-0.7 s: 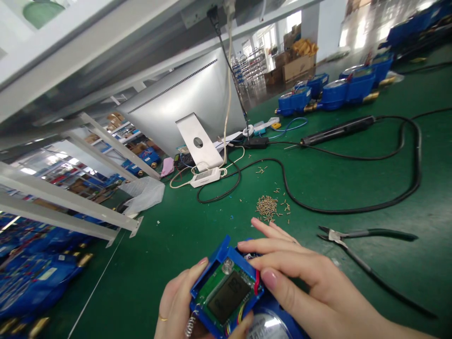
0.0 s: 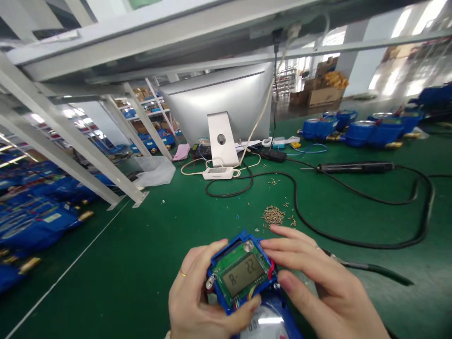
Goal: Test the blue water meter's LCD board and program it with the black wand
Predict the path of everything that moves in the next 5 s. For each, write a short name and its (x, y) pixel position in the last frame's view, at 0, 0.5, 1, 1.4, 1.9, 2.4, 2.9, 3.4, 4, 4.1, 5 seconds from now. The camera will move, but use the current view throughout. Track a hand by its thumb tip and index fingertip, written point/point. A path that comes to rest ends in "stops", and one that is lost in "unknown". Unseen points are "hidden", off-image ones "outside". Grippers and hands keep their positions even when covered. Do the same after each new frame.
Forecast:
LCD board in blue tray: (242, 273) (248, 277) (248, 274) (243, 268) (249, 266) (252, 270) (250, 271) (251, 268) (243, 270) stops
left hand: (247, 282)/(224, 246) (257, 287)/(227, 251) (259, 294)/(232, 246) (258, 287)/(232, 243) (266, 295)/(237, 246) (267, 295)/(239, 260) (270, 303)/(239, 262) (266, 299)/(240, 257) (236, 303)/(236, 256) (235, 303)/(236, 260) (233, 302)/(234, 261)
right hand: (281, 273)/(266, 255) (273, 278)/(265, 268) (278, 289)/(268, 230) (252, 286)/(235, 231) (258, 287)/(240, 229) (240, 313)/(224, 248) (245, 329)/(225, 255) (241, 298)/(225, 254) (238, 324)/(223, 252) (240, 329)/(223, 250) (239, 310)/(226, 243)

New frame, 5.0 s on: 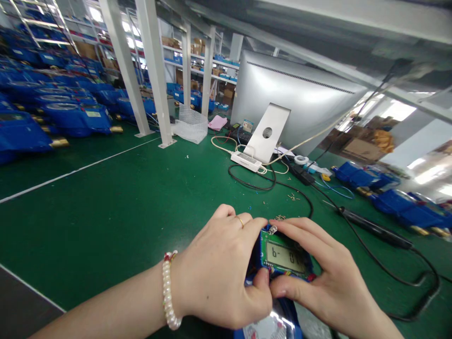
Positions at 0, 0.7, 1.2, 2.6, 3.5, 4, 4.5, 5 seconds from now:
LCD board in blue tray: (285, 255) (287, 252) (286, 251) (286, 251) (286, 254) (287, 247) stops
blue water meter body: (274, 311) (274, 311) (274, 311) (274, 311) (274, 311) (261, 289) stops
left hand: (261, 275)/(267, 244) (257, 271)/(272, 221) (267, 277)/(273, 224) (280, 276)/(274, 220) (264, 249)/(272, 223) (255, 251)/(264, 226) (263, 260)/(266, 261) (258, 245)/(260, 247)
right hand: (268, 285)/(272, 226) (272, 282)/(274, 226) (276, 275)/(276, 227) (276, 275)/(275, 228) (268, 275)/(275, 230) (273, 258)/(278, 227) stops

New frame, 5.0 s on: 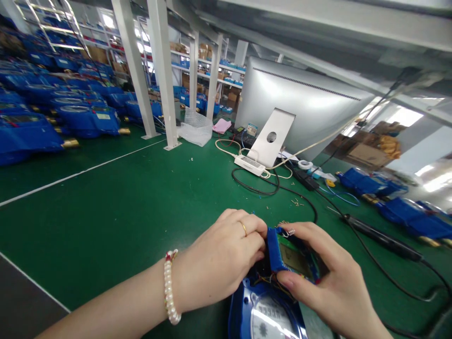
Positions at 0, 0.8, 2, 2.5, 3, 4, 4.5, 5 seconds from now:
LCD board in blue tray: (292, 257) (294, 264) (295, 266) (291, 260) (288, 264) (281, 255) stops
blue water meter body: (266, 296) (265, 296) (273, 307) (270, 312) (267, 301) (263, 293) stops
left hand: (263, 252)/(265, 255) (254, 257)/(268, 268) (261, 289)/(255, 288) (282, 293)/(257, 277) (264, 261)/(259, 252) (252, 250)/(255, 248) (260, 259)/(252, 260) (248, 251)/(254, 242)
right hand: (275, 268)/(283, 233) (277, 286)/(295, 233) (276, 295)/(289, 235) (275, 276)/(283, 232) (279, 292)/(284, 238) (267, 279)/(272, 231) (266, 279)/(273, 232) (264, 274)/(271, 234)

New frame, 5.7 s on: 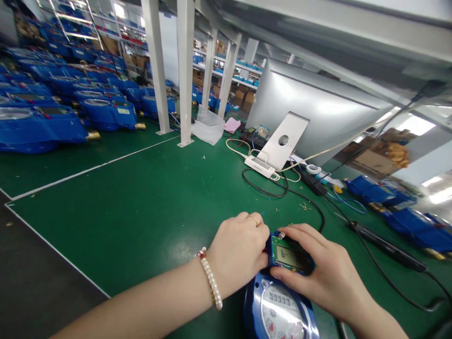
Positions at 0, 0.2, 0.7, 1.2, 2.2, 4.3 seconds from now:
LCD board in blue tray: (290, 255) (289, 255) (290, 257) (294, 263) (296, 266) (302, 268)
blue water meter body: (277, 287) (276, 287) (277, 290) (282, 295) (295, 298) (309, 294)
left hand: (265, 248)/(261, 247) (263, 248)/(261, 249) (265, 259)/(257, 251) (270, 257)/(261, 252) (283, 271)/(285, 245) unknown
right hand: (276, 264)/(281, 235) (275, 263)/(279, 235) (276, 267)/(280, 237) (282, 271)/(285, 241) (328, 273)/(306, 244) (319, 294)/(320, 289)

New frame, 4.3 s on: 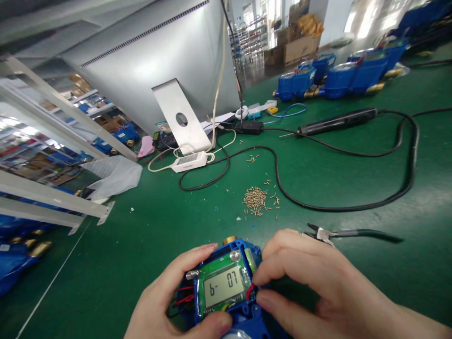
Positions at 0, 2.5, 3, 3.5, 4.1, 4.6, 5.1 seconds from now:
LCD board in blue tray: (222, 283) hidden hidden (232, 283) stops
blue water meter body: (236, 322) hidden hidden (248, 328) (230, 332) (230, 334) (235, 333)

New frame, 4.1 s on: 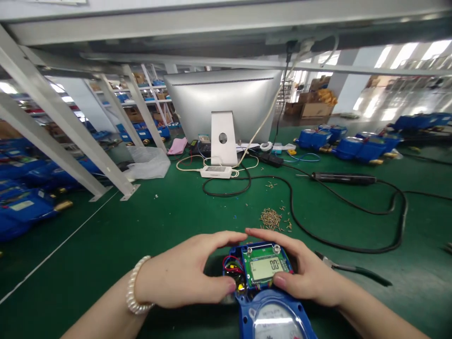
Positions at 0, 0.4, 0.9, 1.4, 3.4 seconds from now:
black corded wand: (343, 178) (343, 178) (343, 178) (343, 178) (428, 105)
left hand: (229, 285)/(247, 238) (234, 271)/(233, 274) (265, 294)/(259, 241) (265, 291)/(260, 246) unknown
right hand: (275, 282)/(253, 234) (275, 283)/(255, 242) (275, 286)/(259, 241) (280, 286)/(262, 244) (434, 96)/(419, 101)

